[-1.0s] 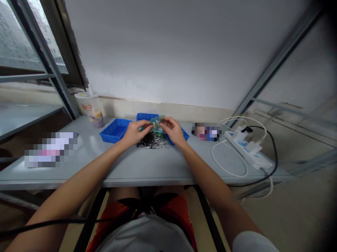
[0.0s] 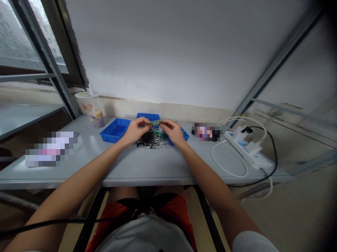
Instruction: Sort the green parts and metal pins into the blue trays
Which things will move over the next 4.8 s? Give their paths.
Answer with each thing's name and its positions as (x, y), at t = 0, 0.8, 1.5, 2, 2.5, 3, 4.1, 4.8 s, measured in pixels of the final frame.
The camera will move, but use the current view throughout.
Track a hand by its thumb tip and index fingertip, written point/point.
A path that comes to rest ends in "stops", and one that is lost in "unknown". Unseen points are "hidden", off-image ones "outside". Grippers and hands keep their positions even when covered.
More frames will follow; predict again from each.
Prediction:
small translucent green plastic bag: (156, 125) (156, 124) (155, 122) (156, 125) (156, 126) (155, 127) (154, 129) (153, 131)
left hand: (152, 126)/(150, 126) (152, 125)/(151, 126) (151, 124)/(150, 122) (152, 125)/(150, 123) (152, 127)/(152, 124) (152, 126)/(153, 125) (150, 130)/(155, 127) (150, 133)/(154, 129)
right hand: (160, 125)/(158, 124) (160, 124)/(160, 122) (159, 124)/(161, 125) (159, 124)/(160, 128) (159, 126)/(157, 125) (156, 128)/(155, 131) (155, 130)/(156, 128) (155, 133)/(154, 131)

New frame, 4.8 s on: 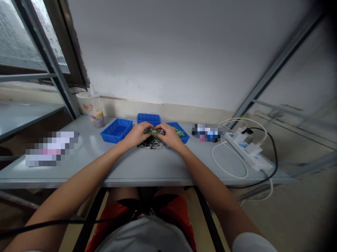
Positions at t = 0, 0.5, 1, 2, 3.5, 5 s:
small translucent green plastic bag: (154, 132) (154, 132) (154, 133) (154, 134) (157, 127) (171, 128)
left hand: (150, 133)/(154, 130) (151, 133)/(152, 131) (148, 134)/(151, 133) (146, 133)/(151, 133) (153, 125)/(152, 126) (144, 133)/(145, 131)
right hand: (156, 133)/(154, 131) (156, 134)/(153, 131) (157, 135)/(154, 133) (156, 136)/(154, 134) (159, 126)/(162, 126) (172, 126)/(172, 127)

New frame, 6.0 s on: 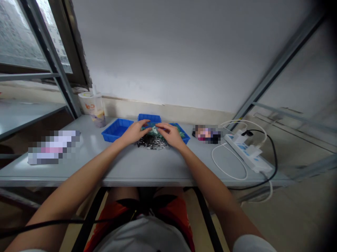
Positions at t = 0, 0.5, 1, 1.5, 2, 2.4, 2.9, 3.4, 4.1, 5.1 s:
left hand: (151, 129)/(152, 122) (152, 125)/(154, 125) (154, 127)/(154, 121) (154, 126)/(154, 127) (153, 126)/(151, 131) (153, 126)/(151, 130) (153, 126)/(153, 129) (154, 127)/(154, 130) (156, 130)/(156, 132) (156, 127)/(151, 136)
right hand: (159, 129)/(155, 126) (156, 133)/(157, 126) (160, 127)/(162, 125) (157, 130)/(157, 128) (157, 129)/(158, 130) (157, 129)/(160, 132) (158, 129)/(163, 134) stops

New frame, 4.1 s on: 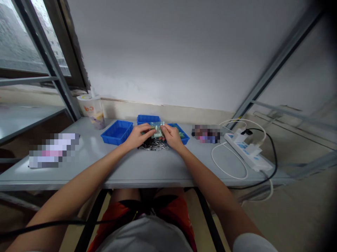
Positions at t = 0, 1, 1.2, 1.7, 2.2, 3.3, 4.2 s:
left hand: (155, 131)/(155, 134) (155, 129)/(150, 138) (154, 127)/(153, 133) (155, 129)/(153, 129) (154, 130)/(159, 129) (153, 127)/(153, 127) (154, 130)/(152, 127)
right hand: (161, 126)/(163, 135) (160, 128)/(162, 135) (159, 128)/(161, 134) (157, 129)/(160, 130) (157, 129)/(159, 132) (160, 126)/(159, 128) (154, 133)/(155, 126)

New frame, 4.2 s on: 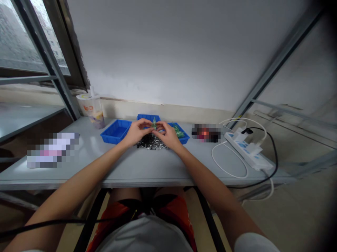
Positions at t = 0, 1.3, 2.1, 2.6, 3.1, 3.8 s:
small translucent green plastic bag: (154, 125) (155, 126) (172, 131) (175, 130) hidden hidden
small translucent green plastic bag: hidden hidden (161, 136) (158, 135) (154, 131) (155, 127)
left hand: (154, 129)/(152, 126) (152, 126)/(152, 126) (140, 132)/(141, 131) (141, 131)/(140, 130) (149, 131)/(149, 128) (151, 127)/(151, 127)
right hand: (153, 132)/(155, 125) (158, 126)/(157, 128) (175, 127)/(175, 130) (158, 137)/(157, 139) (160, 129)/(156, 128) (158, 127)/(158, 125)

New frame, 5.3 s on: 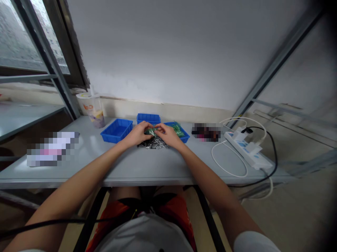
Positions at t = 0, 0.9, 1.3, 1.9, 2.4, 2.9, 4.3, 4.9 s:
small translucent green plastic bag: (152, 131) (155, 128) (155, 130) (155, 128) (156, 127) (157, 128) (156, 125) (173, 128)
left hand: (152, 135)/(153, 130) (151, 131)/(154, 129) (155, 138)/(157, 129) (151, 125)/(152, 125) (151, 124)/(151, 125) (152, 126)/(152, 125) (152, 125)/(152, 123) (137, 130)/(140, 129)
right hand: (155, 131)/(154, 128) (159, 129)/(156, 126) (158, 127)/(158, 126) (158, 126)/(159, 128) (158, 125)/(161, 123) (160, 124)/(160, 124) (158, 125)/(159, 128) (176, 125)/(175, 126)

